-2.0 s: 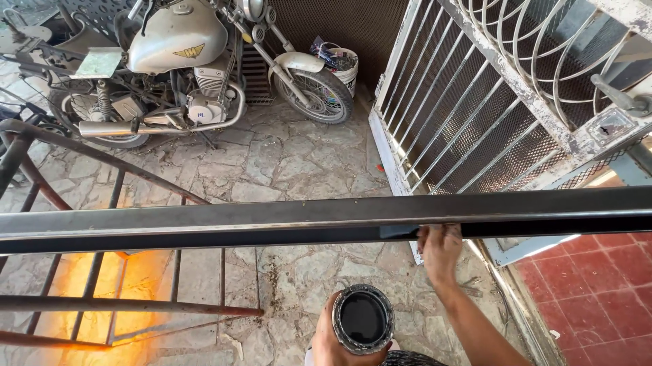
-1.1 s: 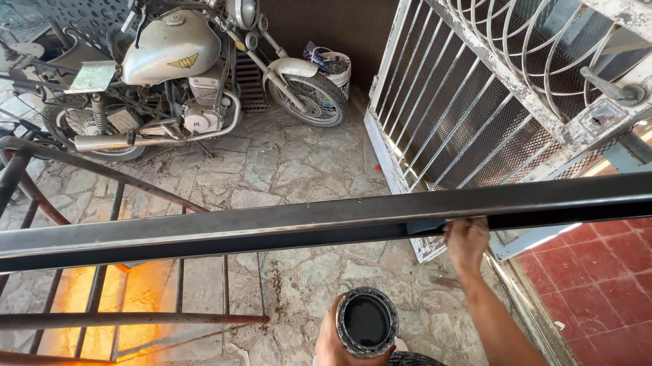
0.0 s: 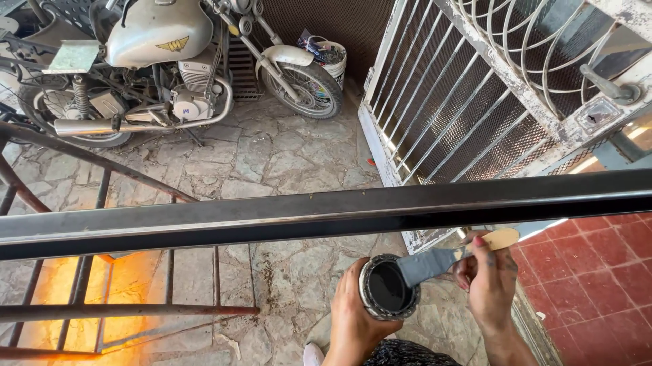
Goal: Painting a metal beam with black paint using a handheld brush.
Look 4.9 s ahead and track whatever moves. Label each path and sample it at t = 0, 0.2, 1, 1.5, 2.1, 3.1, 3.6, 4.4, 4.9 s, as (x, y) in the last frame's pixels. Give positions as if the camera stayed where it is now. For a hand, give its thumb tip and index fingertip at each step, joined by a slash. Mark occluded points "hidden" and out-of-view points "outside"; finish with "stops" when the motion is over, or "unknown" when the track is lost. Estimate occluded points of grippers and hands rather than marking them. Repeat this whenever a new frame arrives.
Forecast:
small can of black paint: (388, 288) (379, 291) (372, 302) (381, 304) (373, 309) hidden hidden (442, 299) (441, 301)
paintbrush with wooden handle: (455, 254) (463, 240) (438, 217) (424, 219) (479, 213) (424, 217) (465, 216) (495, 213) (469, 211)
left hand: (397, 320)/(366, 259) (395, 321)/(354, 265) (393, 323)/(347, 276) (402, 328)/(365, 280) (395, 328)/(359, 282) unknown
right hand: (477, 242)/(463, 244) (482, 243)/(474, 241) (464, 210)/(443, 223) (446, 215)/(431, 223) (493, 211)/(489, 214) (436, 214)/(421, 223) (487, 209)/(467, 219) (513, 211)/(505, 211) (485, 207)/(471, 214)

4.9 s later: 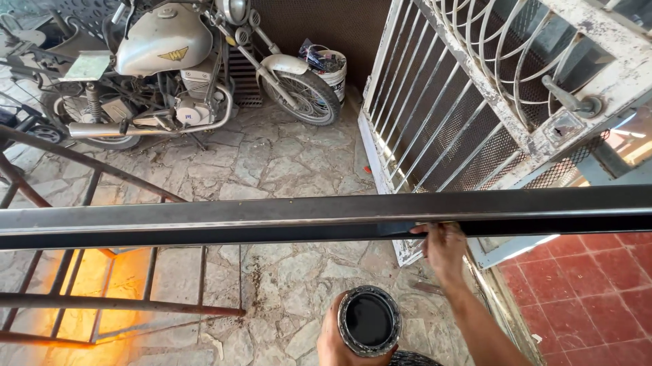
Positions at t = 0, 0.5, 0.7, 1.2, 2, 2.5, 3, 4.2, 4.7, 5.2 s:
small can of black paint: (368, 320) (363, 312) (363, 315) (361, 314) (378, 328) (380, 315) (401, 314) (382, 329) (379, 329) (376, 329)
paintbrush with wooden handle: (416, 228) (506, 257) (443, 299) (409, 294) (472, 290) (501, 229) (488, 232) (442, 230) (456, 229) (466, 227)
left hand: (395, 344)/(344, 293) (376, 342)/(339, 281) (375, 346)/(337, 282) (367, 348)/(339, 281) (391, 358)/(359, 290) (412, 334)/(363, 289) (436, 322)/(382, 288) (414, 335)/(362, 304) unknown
right hand: (432, 224)/(418, 231) (525, 250)/(516, 256) (464, 285)/(455, 285) (428, 285)/(416, 284) (497, 292)/(482, 291) (517, 225)/(505, 232) (505, 223)/(500, 230) (463, 224)/(451, 228) (473, 222)/(455, 234) (475, 225)/(464, 230)

